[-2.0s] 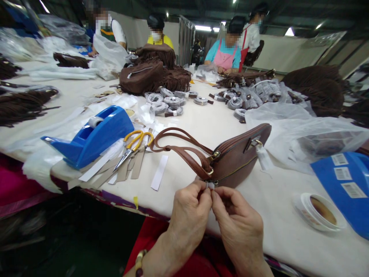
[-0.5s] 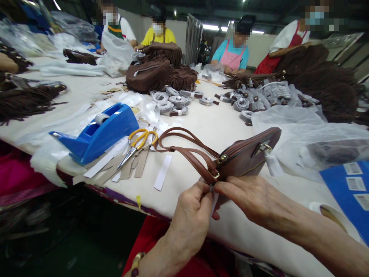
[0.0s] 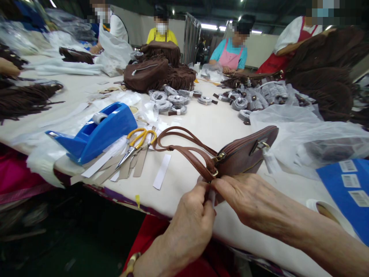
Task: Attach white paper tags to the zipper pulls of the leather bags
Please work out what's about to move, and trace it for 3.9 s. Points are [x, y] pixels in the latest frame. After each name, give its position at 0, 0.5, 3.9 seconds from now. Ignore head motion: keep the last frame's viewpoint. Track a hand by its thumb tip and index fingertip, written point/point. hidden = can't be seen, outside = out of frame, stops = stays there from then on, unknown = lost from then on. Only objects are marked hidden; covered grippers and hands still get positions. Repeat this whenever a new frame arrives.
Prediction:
brown leather handbag: [244, 155] [243, 154] [240, 167]
left hand: [211, 199]/[219, 196] [215, 196]/[221, 192] [209, 190]/[212, 195]
right hand: [232, 191]/[223, 202] [231, 194]/[221, 202] [236, 240]/[239, 256]

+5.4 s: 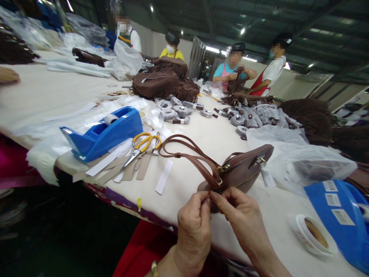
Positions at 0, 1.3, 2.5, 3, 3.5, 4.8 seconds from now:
brown leather handbag: [241, 171] [248, 176] [242, 179] hidden hidden [240, 175]
white paper tag: hidden [216, 199] [209, 194] hidden hidden [204, 198]
left hand: [206, 199]/[209, 196] [217, 208]/[216, 207] [207, 200]/[215, 218] unknown
right hand: [213, 191]/[222, 209] [217, 202]/[214, 208] unknown

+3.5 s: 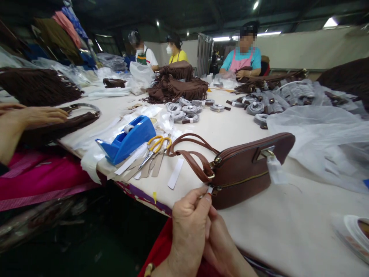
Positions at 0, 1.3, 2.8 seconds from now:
brown leather handbag: hidden [243, 165] [248, 173]

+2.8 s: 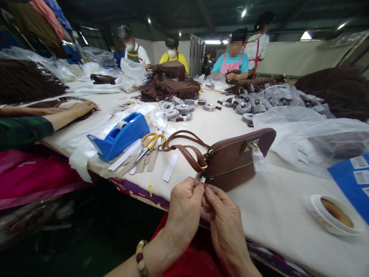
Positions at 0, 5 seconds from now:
right hand: [206, 188]/[203, 188] [296, 227]/[286, 215]

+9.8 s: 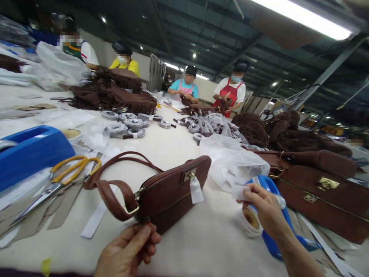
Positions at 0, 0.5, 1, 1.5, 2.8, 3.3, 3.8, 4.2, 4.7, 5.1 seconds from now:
white paper tag: [240, 192] [161, 241] [161, 246] [155, 250] [153, 231] [152, 230] [154, 227] [152, 222] [154, 232] [152, 228]
right hand: [243, 190]/[239, 193] [158, 245]/[158, 233] [155, 249]/[159, 254] [149, 255]/[153, 262] [152, 229]/[150, 236] [152, 225]/[150, 226] [156, 229]/[160, 222] [157, 235]/[154, 222] [164, 236]/[160, 223] [153, 238]/[156, 236]

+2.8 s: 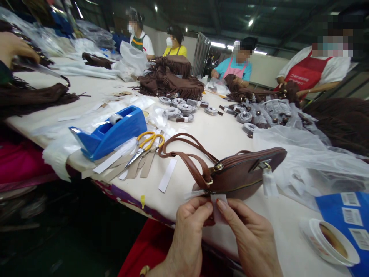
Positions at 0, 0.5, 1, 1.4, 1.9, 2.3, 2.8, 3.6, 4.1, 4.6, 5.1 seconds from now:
white paper tag: [219, 207] [219, 206] [220, 204] [217, 198] [220, 208] [218, 204] [217, 201] [216, 201] [214, 206] stops
left hand: [212, 204]/[221, 206] [216, 202]/[219, 210] [220, 199]/[221, 206] [219, 201]/[221, 206] [219, 199]/[220, 207] [220, 202]/[220, 209] [217, 202]/[223, 203] [215, 206]/[219, 215] [217, 203]/[218, 211] [216, 201]/[214, 205] [216, 204]/[212, 205]
right hand: [219, 205]/[214, 209] [220, 202]/[215, 202] [223, 206]/[224, 202] [223, 212]/[220, 200] [233, 215]/[226, 202] [222, 212]/[220, 212] [222, 209]/[220, 208] [221, 223]/[214, 209] [221, 228]/[215, 212] [218, 200]/[214, 202] [218, 201]/[213, 202]

